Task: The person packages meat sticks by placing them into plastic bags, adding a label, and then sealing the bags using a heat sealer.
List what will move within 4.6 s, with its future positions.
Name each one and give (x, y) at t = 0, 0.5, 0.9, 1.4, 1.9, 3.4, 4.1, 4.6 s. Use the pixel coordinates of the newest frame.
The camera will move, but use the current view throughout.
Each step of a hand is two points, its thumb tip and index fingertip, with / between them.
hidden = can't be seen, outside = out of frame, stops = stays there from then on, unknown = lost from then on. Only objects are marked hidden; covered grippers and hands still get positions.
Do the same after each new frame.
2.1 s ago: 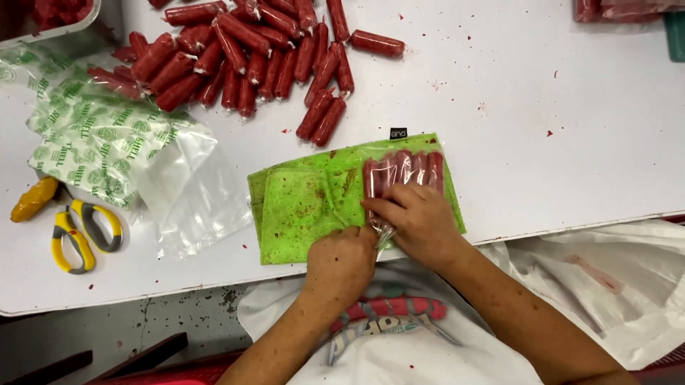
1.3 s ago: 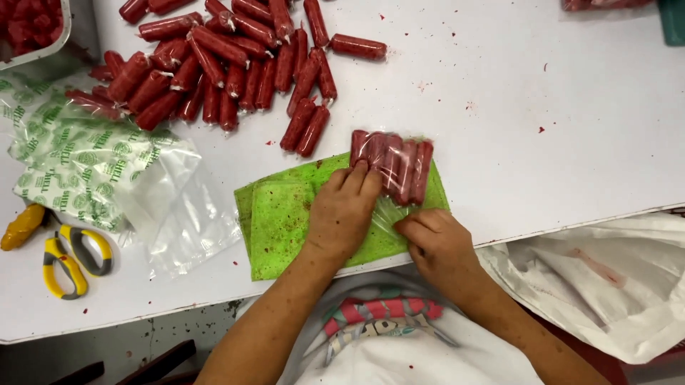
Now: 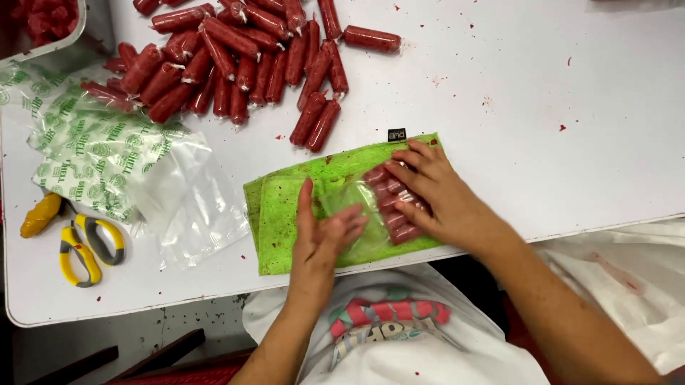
clear bag filled with red meat sticks: (387, 203) (394, 202) (386, 201) (389, 201) (389, 201) (408, 198) stops
light green paper label: hidden hidden hidden outside outside (391, 196) (376, 189) (384, 204)
left hand: (340, 219)/(310, 183) (349, 251)/(324, 181) (342, 209)/(290, 148) (301, 205)/(285, 170) (296, 199)/(295, 178) (380, 204)/(375, 206) (370, 200)/(365, 208) (385, 209)/(361, 208)
right hand: (393, 210)/(385, 167) (387, 247)/(398, 170) (387, 242)/(399, 157) outside outside (419, 242)/(408, 156) stops

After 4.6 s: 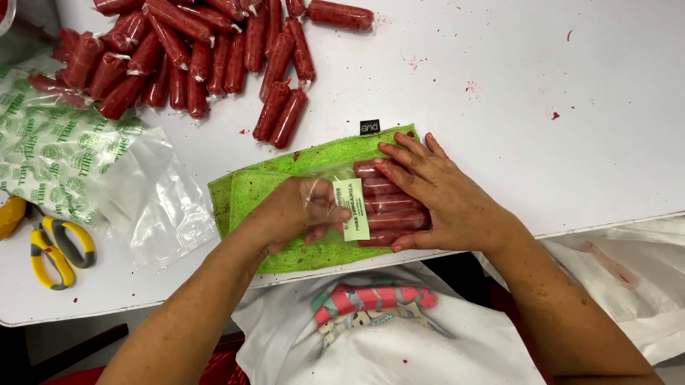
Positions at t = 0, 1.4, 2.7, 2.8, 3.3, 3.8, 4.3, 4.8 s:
clear bag filled with red meat sticks: (377, 203) (367, 222) (415, 268) (412, 269) (411, 274) (401, 275) (403, 263) (451, 273)
light green paper label: (351, 209) (388, 232) hidden hidden hidden hidden hidden hidden
left hand: (353, 214)/(327, 214) (308, 290)/(300, 250) (379, 302)/(378, 271) (398, 364)/(393, 272) (379, 347)/(385, 335) (374, 333)/(348, 269) (360, 257)/(333, 210) (405, 293)/(424, 268)
right hand: (390, 251)/(376, 160) (377, 180)/(380, 178) (448, 260)/(451, 248) (445, 261)/(451, 253) (438, 268)/(441, 269) (430, 272)/(442, 263) (449, 253)/(496, 203) (426, 276)/(471, 228)

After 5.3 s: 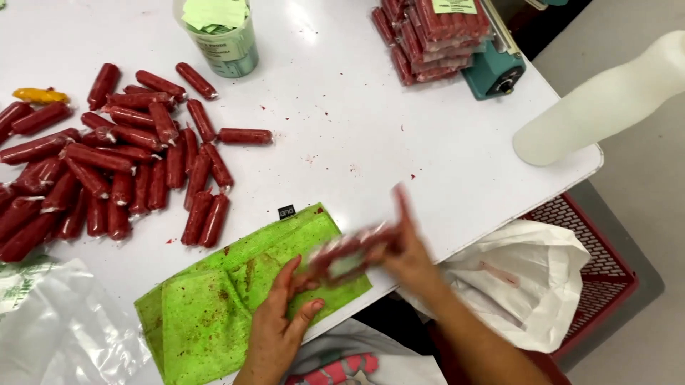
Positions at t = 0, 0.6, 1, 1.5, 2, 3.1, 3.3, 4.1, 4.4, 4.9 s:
clear bag filled with red meat sticks: (348, 255) hidden hidden hidden (407, 113) stops
light green paper label: (347, 264) hidden hidden hidden (420, 100) stops
clear plastic bag: (75, 332) (75, 332) (48, 346) outside (340, 211) (339, 217) (350, 207) (342, 201) (374, 211) (365, 212)
red meat stick: (245, 137) (245, 137) (245, 137) (245, 137) (245, 137) (257, 137) (250, 156) (218, 250) stops
small yellow wrapped stick: (41, 95) (41, 95) (41, 95) (41, 95) (41, 95) (41, 95) (41, 95) (41, 95) (45, 99) (48, 74)
left hand: (319, 302)/(300, 259) (321, 306)/(327, 283) (107, 352)/(74, 340) outside (318, 268)/(295, 249) (242, 151)/(254, 123) (261, 149)/(265, 142) (33, 233)/(20, 212) outside/(18, 100) (38, 100)/(32, 68)

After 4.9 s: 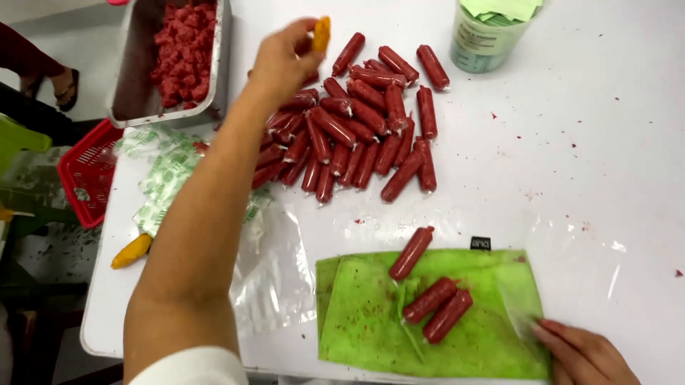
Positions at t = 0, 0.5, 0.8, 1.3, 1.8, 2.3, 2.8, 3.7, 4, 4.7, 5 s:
clear plastic bag: (567, 273) (557, 280) (560, 279) (562, 277) (564, 281) (565, 279) (566, 275) (566, 264) (533, 286) (541, 299) (516, 310)
pair of red meat sticks: (439, 308) (439, 308) (439, 308) (439, 308) (439, 308) (444, 300) (436, 305) (461, 355) (477, 357) (460, 309) (468, 323)
red meat stick: (411, 253) (411, 253) (411, 253) (411, 253) (411, 253) (435, 290) (420, 292) (440, 328) (467, 332) (457, 297) (467, 305)
red meat stick: (426, 166) (426, 166) (426, 166) (426, 166) (426, 166) (426, 166) (437, 221) outside outside (460, 328) hidden
small yellow wrapped stick: (321, 35) (379, 303) (369, 267) (381, 265) (354, 211) (344, 194) stops
left hand: (319, 63)/(325, 33) (395, 331)/(386, 304) (388, 296)/(372, 269) (394, 292)/(389, 271) (371, 235)/(367, 208) (449, 324)/(449, 295) (430, 160)/(434, 138) outside/(480, 317) outside/(491, 331) (481, 348)/(472, 297) (464, 371)/(480, 289)
right hand: (561, 355)/(538, 330) (556, 335)/(529, 323) (558, 338)/(532, 325) (561, 336)/(531, 323) (552, 335)/(529, 324) (545, 336)/(525, 323) (549, 336)/(527, 322) (545, 336)/(537, 324) (498, 352)/(492, 313) (496, 348)/(472, 304) (486, 352)/(467, 305)

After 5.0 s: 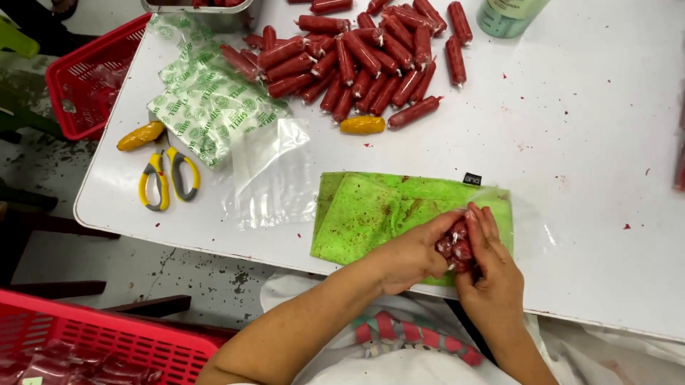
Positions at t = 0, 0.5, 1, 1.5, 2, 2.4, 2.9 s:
clear plastic bag: (505, 227) (479, 216) (463, 214) (451, 219) (441, 222) stops
pair of red meat sticks: (457, 246) (489, 225) (466, 228) (455, 243) stops
red meat stick: (458, 232) (486, 203) (457, 200) (450, 195) (442, 195) stops
small yellow wrapped stick: (363, 125) (363, 125) (363, 125) (363, 125) (363, 125) (363, 125) (398, 106)
left hand: (450, 273)/(475, 214) (476, 235)/(477, 187) (462, 243)/(473, 218) (443, 249)/(454, 223) (365, 180)/(370, 178) (359, 139)/(363, 125) (402, 115)/(400, 92)
right hand: (470, 266)/(466, 215) (433, 281)/(415, 244) (491, 216)/(498, 198) (476, 219)/(477, 204) (474, 217)/(475, 201) stops

